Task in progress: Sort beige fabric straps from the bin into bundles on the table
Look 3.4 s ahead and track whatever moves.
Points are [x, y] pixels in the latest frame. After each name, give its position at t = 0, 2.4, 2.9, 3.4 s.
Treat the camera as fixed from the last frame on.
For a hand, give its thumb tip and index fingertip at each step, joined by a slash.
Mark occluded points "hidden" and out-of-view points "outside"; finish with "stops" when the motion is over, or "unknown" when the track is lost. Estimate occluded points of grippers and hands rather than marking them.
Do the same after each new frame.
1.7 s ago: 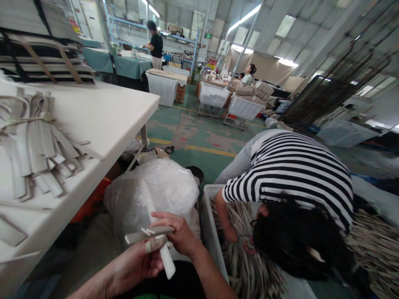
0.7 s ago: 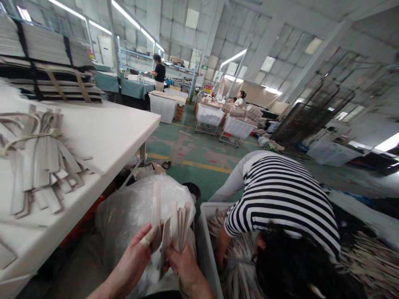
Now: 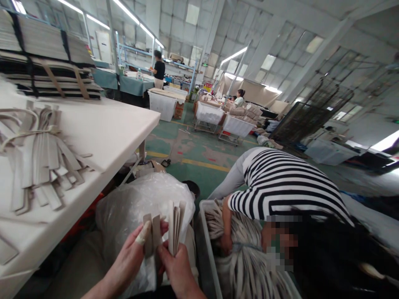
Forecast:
bunch of beige fabric straps: [175, 228] hidden [184, 248] hidden
beige fabric strap: [152, 237] outside hidden hidden
left hand: [152, 223]/[159, 221] outside unknown

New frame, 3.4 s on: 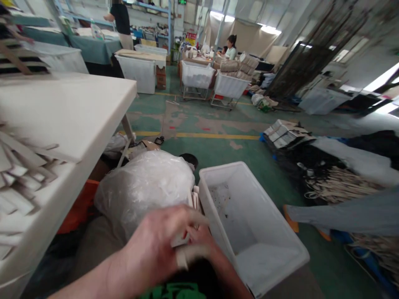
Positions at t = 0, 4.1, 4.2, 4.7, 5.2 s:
bunch of beige fabric straps: hidden [154, 200] [153, 198] [163, 230] [158, 220]
clear plastic sleeve: hidden [154, 233] [155, 237] [131, 212] [129, 214]

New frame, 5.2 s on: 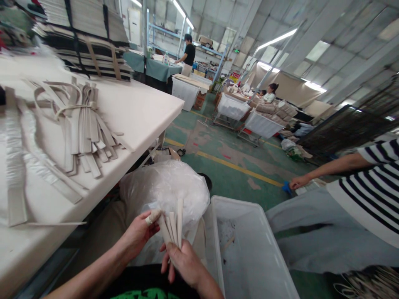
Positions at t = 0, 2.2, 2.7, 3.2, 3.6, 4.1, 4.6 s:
bunch of beige fabric straps: [173, 228] hidden [178, 236] [176, 232] [204, 219] [199, 224] [210, 231]
beige fabric strap: hidden [154, 209] [152, 213] [156, 219] [161, 229] [160, 235] [157, 208]
left hand: [161, 213]/[161, 214] [161, 212]/[168, 215] [157, 215]/[163, 217] [166, 223]/[170, 229] [168, 229]/[167, 236] [161, 224]/[167, 238] [162, 198]/[163, 192]

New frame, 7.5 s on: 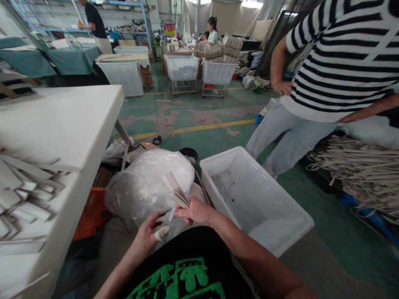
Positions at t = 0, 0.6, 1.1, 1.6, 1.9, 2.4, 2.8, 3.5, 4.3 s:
bunch of beige fabric straps: [179, 194] [154, 158] [153, 140] [164, 155] [161, 210] [160, 219] [156, 216] [157, 214] [149, 220]
beige fabric strap: hidden hidden hidden hidden hidden hidden hidden [135, 208] [120, 222]
clear plastic sleeve: [167, 221] [156, 208] [160, 197] [149, 207] [132, 197] [130, 195] [136, 196] [106, 192] [94, 212]
left hand: [171, 227]/[172, 214] [166, 226]/[165, 224] [175, 238]/[176, 226] [156, 214]/[156, 222] [138, 197]/[137, 202] [135, 197]/[139, 195] [146, 204]/[149, 204] [127, 207]/[130, 204] [122, 217]/[123, 213]
right hand: [172, 216]/[177, 218] [147, 180]/[154, 182] [147, 155]/[151, 158] [155, 165]/[158, 176] [156, 224]/[164, 240] [158, 236]/[164, 250] [152, 230]/[153, 239] [152, 219]/[153, 227] [146, 227]/[148, 235]

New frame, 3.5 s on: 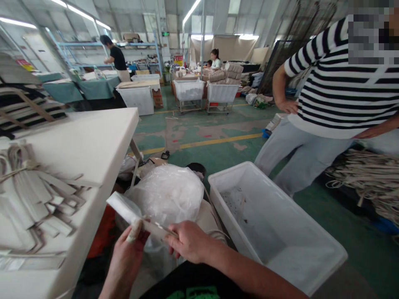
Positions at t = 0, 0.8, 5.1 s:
bunch of beige fabric straps: [170, 233] [161, 240] hidden
beige fabric strap: [148, 226] [134, 240] hidden
clear plastic sleeve: [123, 208] [111, 228] hidden
left hand: [142, 224]/[144, 222] [137, 235]/[136, 231] unknown
right hand: [164, 238]/[166, 248] [159, 247]/[160, 257] unknown

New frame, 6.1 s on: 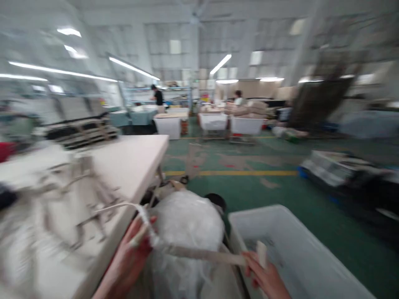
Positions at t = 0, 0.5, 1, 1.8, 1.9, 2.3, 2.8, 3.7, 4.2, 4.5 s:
bunch of beige fabric straps: hidden [170, 258] [192, 284] [226, 280] [213, 274] [186, 250] [176, 236] [178, 212] [185, 203] [197, 192]
beige fabric strap: hidden [83, 247] [18, 259] hidden hidden hidden hidden hidden hidden hidden
clear plastic sleeve: hidden hidden hidden [181, 276] [179, 279] [173, 287] [166, 263] [174, 250] [175, 247] [178, 239]

